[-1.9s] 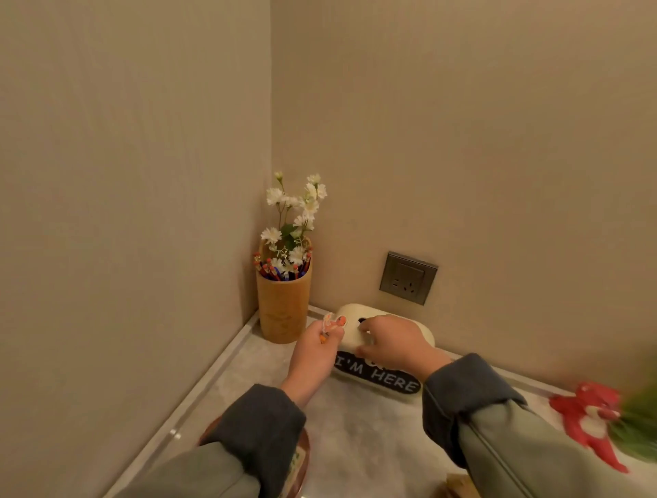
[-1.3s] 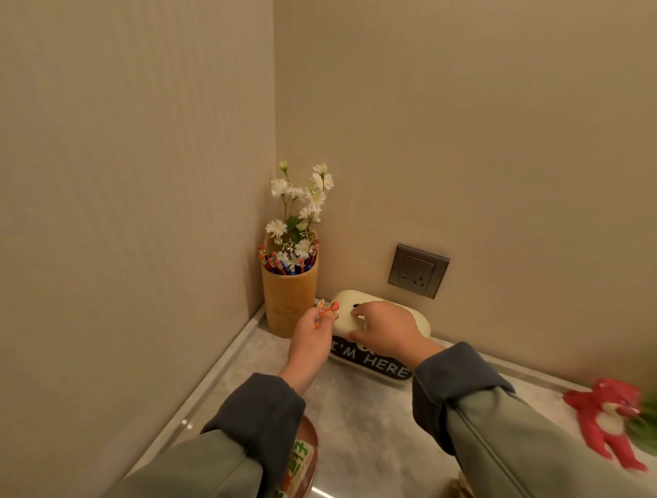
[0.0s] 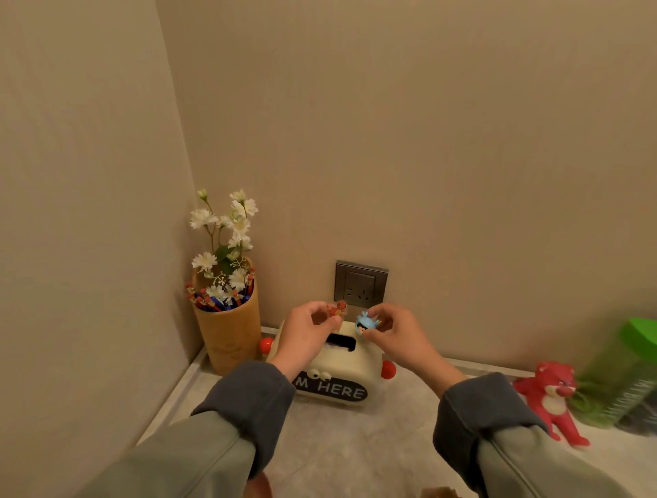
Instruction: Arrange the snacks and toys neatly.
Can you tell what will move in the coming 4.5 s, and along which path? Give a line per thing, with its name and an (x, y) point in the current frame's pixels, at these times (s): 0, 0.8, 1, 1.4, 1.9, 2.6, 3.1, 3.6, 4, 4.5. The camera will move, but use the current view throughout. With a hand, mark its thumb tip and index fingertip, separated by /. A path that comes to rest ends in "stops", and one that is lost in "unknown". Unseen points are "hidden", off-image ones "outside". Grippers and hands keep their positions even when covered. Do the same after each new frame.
small orange figurine: (336, 310) (309, 311) stops
small blue figurine: (366, 322) (344, 320) (345, 320) (342, 319) (352, 320) stops
pink snack plate: (259, 487) (259, 487) (259, 487) (259, 487) (259, 487) (259, 487) (259, 487) outside (320, 493) (340, 485)
left hand: (341, 316)/(339, 309) (311, 314)/(312, 298) (308, 312)/(307, 301) (310, 313)/(304, 300) (312, 318)/(305, 295) (298, 331)/(270, 290) (220, 437)/(211, 402) outside/(171, 478) outside/(278, 449) outside/(430, 468)
right hand: (361, 328)/(363, 314) (342, 330)/(342, 315) (343, 328)/(343, 314) (343, 335)/(342, 306) (347, 327)/(348, 306) (352, 341)/(358, 298) (276, 429)/(283, 383) outside outside/(356, 464) outside/(459, 468)

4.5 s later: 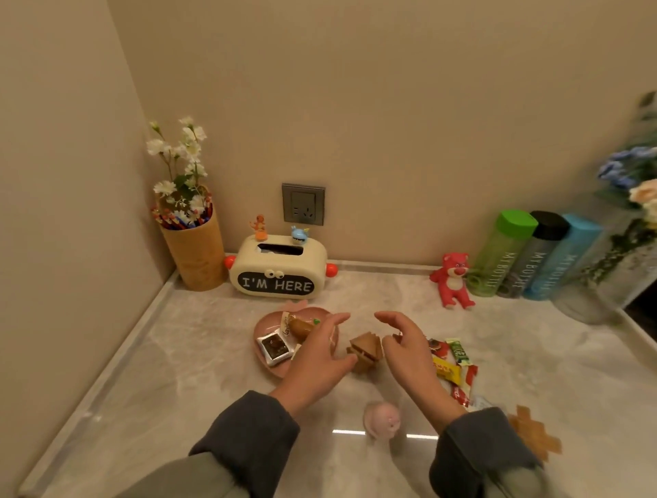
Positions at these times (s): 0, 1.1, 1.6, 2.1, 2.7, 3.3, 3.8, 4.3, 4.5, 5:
brown and white Dove chocolate bar: (436, 347) (436, 348) (421, 390) (430, 381) (384, 303) (279, 344) (274, 340) stops
yellow snack bar: (447, 370) (464, 339) (461, 328) (455, 335) (411, 310) (298, 337) (295, 346) stops
small green candy packet: (458, 352) (458, 352) (458, 352) (458, 352) (458, 352) (458, 352) (458, 352) (458, 352) (455, 345) (449, 329)
small white candy packet: (450, 409) (450, 409) (450, 409) (450, 409) (450, 409) (450, 409) (450, 409) (450, 409) (456, 409) (445, 392)
left hand: (357, 354)/(352, 312) (421, 342)/(436, 328) (434, 344)/(433, 334) (436, 377)/(419, 350) (383, 301)/(381, 297) (274, 337)/(270, 321) (404, 333)/(403, 318) (455, 414)/(448, 387) (450, 407)/(442, 386) (442, 388)/(430, 373)
right hand: (384, 338)/(373, 312) (464, 340)/(461, 331) (465, 331)/(460, 318) (459, 338)/(454, 324) (412, 319)/(420, 309) (291, 333)/(295, 334) (410, 309)/(405, 304) (456, 352)/(464, 347) (448, 347)/(459, 339) (450, 330)/(452, 332)

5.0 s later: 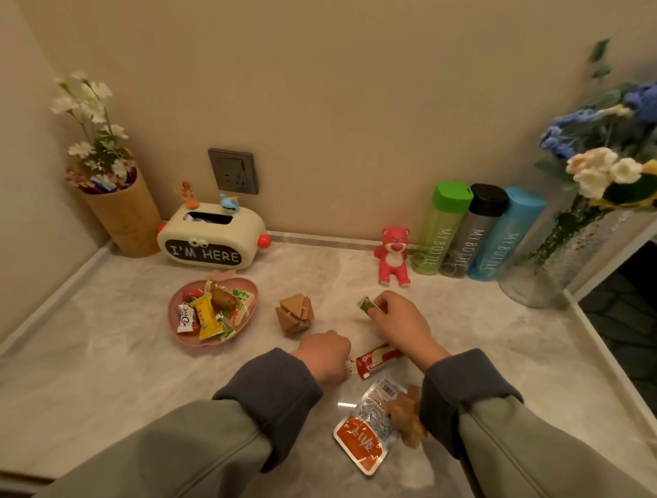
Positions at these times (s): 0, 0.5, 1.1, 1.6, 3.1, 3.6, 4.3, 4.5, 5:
small green candy packet: (366, 305) (268, 283) (216, 312) (218, 314) (218, 314) (218, 314) hidden hidden hidden
small white candy packet: (350, 367) (239, 296) (181, 314) (179, 322) (179, 322) (179, 322) (179, 322) (179, 322) (185, 319)
red and cream snack packet: (377, 359) (377, 359) (377, 359) (377, 359) (293, 278) (218, 287) (222, 303) (222, 303) (223, 294)
orange and silver snack pouch: (370, 426) (370, 426) (370, 426) (370, 426) (273, 312) (172, 283) (199, 296) (197, 297) (198, 284)
left hand: (347, 363)/(344, 348) (237, 296)/(229, 276) (197, 310)/(178, 303) (320, 315)/(311, 296) (269, 302)/(253, 283) (169, 276)/(164, 262) (196, 297)/(186, 276) (188, 295)/(173, 271) (184, 281)/(179, 262)
right hand: (370, 306)/(372, 308) (274, 282)/(273, 281) (217, 307)/(226, 307) (328, 307)/(331, 298) (297, 284)/(300, 275) (223, 283)/(228, 283) (225, 274)/(246, 274) (235, 281)/(251, 285) (235, 274)/(243, 284)

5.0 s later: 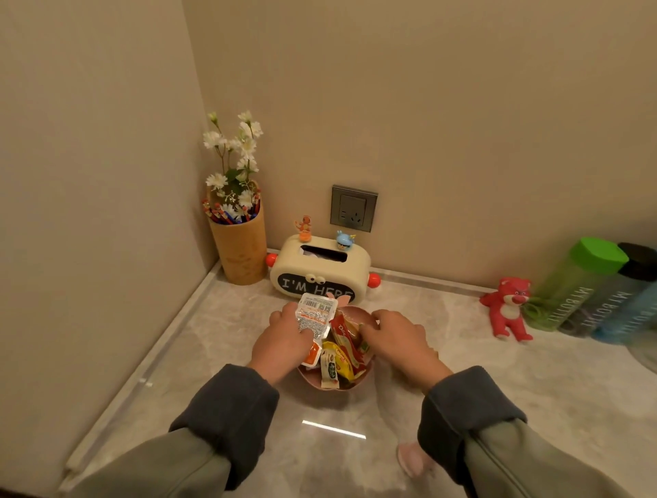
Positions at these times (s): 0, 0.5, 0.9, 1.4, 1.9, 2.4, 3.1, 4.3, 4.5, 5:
pink snack plate: (335, 350) (265, 352) (240, 337) (237, 335) (219, 329) stops
yellow snack bar: (339, 360) (259, 361) (225, 342) (215, 342) stops
small white candy packet: (328, 370) (245, 369) (209, 349) (205, 346) stops
red and cream snack packet: (349, 340) (272, 342) (241, 328) (231, 329) stops
orange and silver snack pouch: (314, 323) (251, 325) (232, 305) (223, 305) (200, 307) stops
small pink pig figurine: (414, 459) (414, 459) (414, 459) (414, 459) (414, 459) (414, 459) (480, 457) (461, 298) stops
wooden interlocking cross puzzle: outside outside outside outside outside outside hidden (501, 337) (496, 335) (489, 338)
left hand: (308, 322)/(298, 299) (236, 324)/(233, 302) (214, 314)/(215, 288) (218, 302)/(219, 274) (342, 328)/(357, 304) (457, 469)/(452, 422) (502, 482)/(508, 458) (473, 308)/(471, 292) (470, 308)/(471, 290) (472, 303)/(466, 285)
right hand: (363, 320)/(364, 329) (286, 327)/(294, 332) (255, 320)/(263, 324) (257, 312)/(281, 293) (369, 314)/(377, 303) (451, 407)/(442, 392) (541, 467)/(536, 432) (477, 344)/(482, 321) (475, 344)/(479, 317) (467, 351)/(476, 313)

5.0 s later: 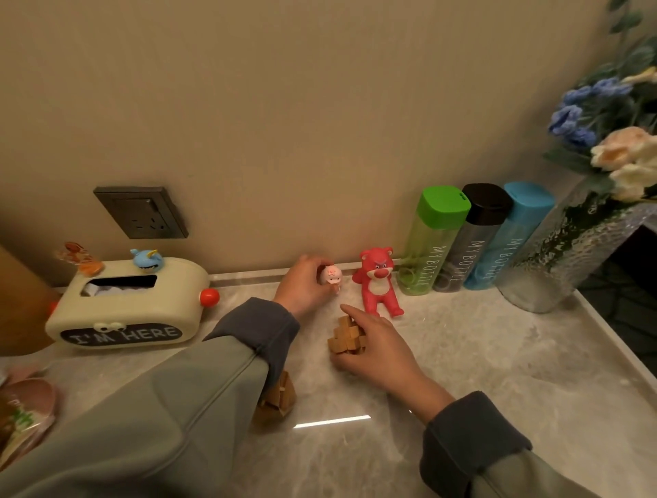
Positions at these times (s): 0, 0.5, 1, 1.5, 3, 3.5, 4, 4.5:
wooden interlocking cross puzzle: (347, 337) (346, 345) (297, 310) (291, 284) (300, 277) stops
faceted wooden puzzle ball: (276, 398) (276, 398) (276, 398) (276, 398) (276, 398) (264, 373) (252, 301) (247, 288)
left hand: (341, 287)/(333, 266) (323, 327)/(320, 308) (281, 300)/(283, 300) (277, 277)/(281, 280) (251, 320)/(244, 311) (232, 367)/(238, 378) (236, 320)/(249, 299) (247, 312)/(248, 284)
right hand: (331, 354)/(341, 301) (331, 358)/(339, 318) (298, 313)/(307, 284) (295, 269)/(295, 258) (279, 356)/(270, 338) (248, 397)/(266, 348) (253, 316)/(259, 292) (261, 311)/(248, 286)

